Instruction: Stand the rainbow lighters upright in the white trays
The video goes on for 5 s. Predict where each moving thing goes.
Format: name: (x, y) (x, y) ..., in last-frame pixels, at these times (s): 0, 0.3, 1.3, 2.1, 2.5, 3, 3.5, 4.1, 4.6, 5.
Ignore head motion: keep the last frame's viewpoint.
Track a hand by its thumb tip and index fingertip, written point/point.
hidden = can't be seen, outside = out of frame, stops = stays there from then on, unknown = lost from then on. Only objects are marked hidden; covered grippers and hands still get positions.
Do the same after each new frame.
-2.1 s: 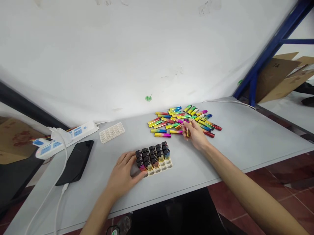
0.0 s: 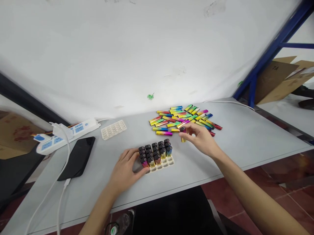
magenta and yellow lighter: (183, 134) (169, 154) (164, 156) stops
magenta and yellow lighter: (177, 131) (177, 131) (177, 131) (190, 137) (191, 138) (194, 139) (184, 125) (191, 130) stops
right hand: (179, 133)/(180, 132) (168, 160)/(167, 152) (179, 132)/(179, 133) (185, 127)/(185, 129) (190, 130)/(189, 130) (195, 142)/(195, 136) (181, 129)/(180, 125) (189, 122)/(191, 133) (191, 119)/(190, 133) (191, 119)/(186, 132)

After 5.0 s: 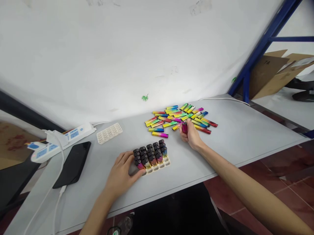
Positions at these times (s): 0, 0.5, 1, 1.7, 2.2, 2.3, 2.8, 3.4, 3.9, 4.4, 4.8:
magenta and yellow lighter: (184, 129) (174, 146) (167, 155) stops
magenta and yellow lighter: (160, 134) (160, 134) (160, 134) (160, 134) (167, 132) (178, 128) (180, 125) (182, 130) (180, 131) (179, 133) (181, 139)
right hand: (185, 118)/(181, 132) (173, 145)/(174, 145) (168, 155)/(168, 152) (173, 141)/(173, 140) (169, 127)/(171, 127) (174, 121)/(176, 122) (175, 121)/(177, 123) (180, 122)/(180, 132) (179, 122)/(176, 132) (179, 124)/(173, 132) (178, 138)/(180, 138)

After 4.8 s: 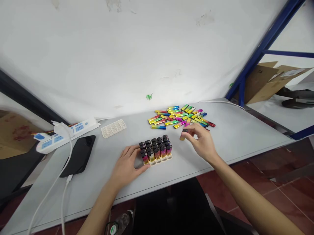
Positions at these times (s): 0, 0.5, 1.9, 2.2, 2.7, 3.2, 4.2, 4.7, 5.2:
magenta and yellow lighter: (184, 134) (147, 162) stops
right hand: (182, 133)/(183, 133) (145, 168)/(147, 162) (181, 138)/(179, 135) (203, 131)/(205, 129) (207, 137)/(208, 136) (207, 117)/(201, 121) (207, 121)/(203, 129) (206, 120)/(202, 128) (205, 120)/(199, 127)

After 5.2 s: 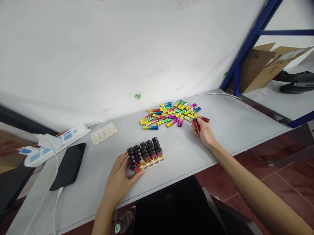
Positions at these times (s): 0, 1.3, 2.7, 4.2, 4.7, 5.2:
red and yellow lighter: (197, 127) (142, 167) stops
red and yellow lighter: (203, 118) (203, 118) (182, 122) (184, 124) (179, 127) (179, 131)
right hand: (196, 118)/(192, 125) (141, 170)/(143, 168) (183, 114)/(179, 122) (185, 116)/(181, 127) (178, 121)/(181, 126) (176, 130)/(178, 131)

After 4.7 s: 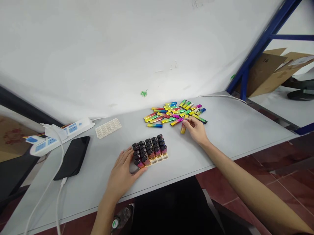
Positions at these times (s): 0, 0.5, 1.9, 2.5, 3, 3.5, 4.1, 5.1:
red and yellow lighter: (184, 127) (184, 130) (153, 158) stops
magenta and yellow lighter: (184, 121) (184, 121) (184, 121) (183, 122) (189, 124) (189, 127) hidden (189, 120)
right hand: (183, 120)/(186, 126) (182, 129)/(183, 130) (155, 157)/(159, 155) (179, 128)/(180, 125) (193, 129)/(196, 128) (189, 118)/(185, 125) unknown

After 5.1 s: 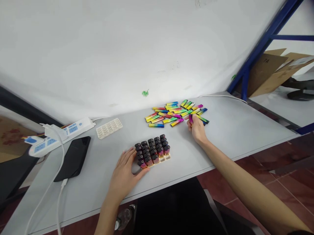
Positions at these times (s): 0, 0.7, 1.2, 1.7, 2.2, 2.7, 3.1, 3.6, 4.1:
magenta and yellow lighter: (191, 120) (175, 146) (162, 157) stops
magenta and yellow lighter: (177, 122) (177, 122) (177, 122) (177, 122) (177, 122) (180, 124) (187, 122) (199, 119) (198, 120)
right hand: (194, 113)/(188, 122) (176, 148)/(177, 139) (163, 162)/(162, 156) (163, 159)/(163, 155) (183, 124)/(180, 119) (185, 127)/(183, 124) (186, 118)/(187, 120) (197, 110)/(194, 124) (194, 112)/(195, 125)

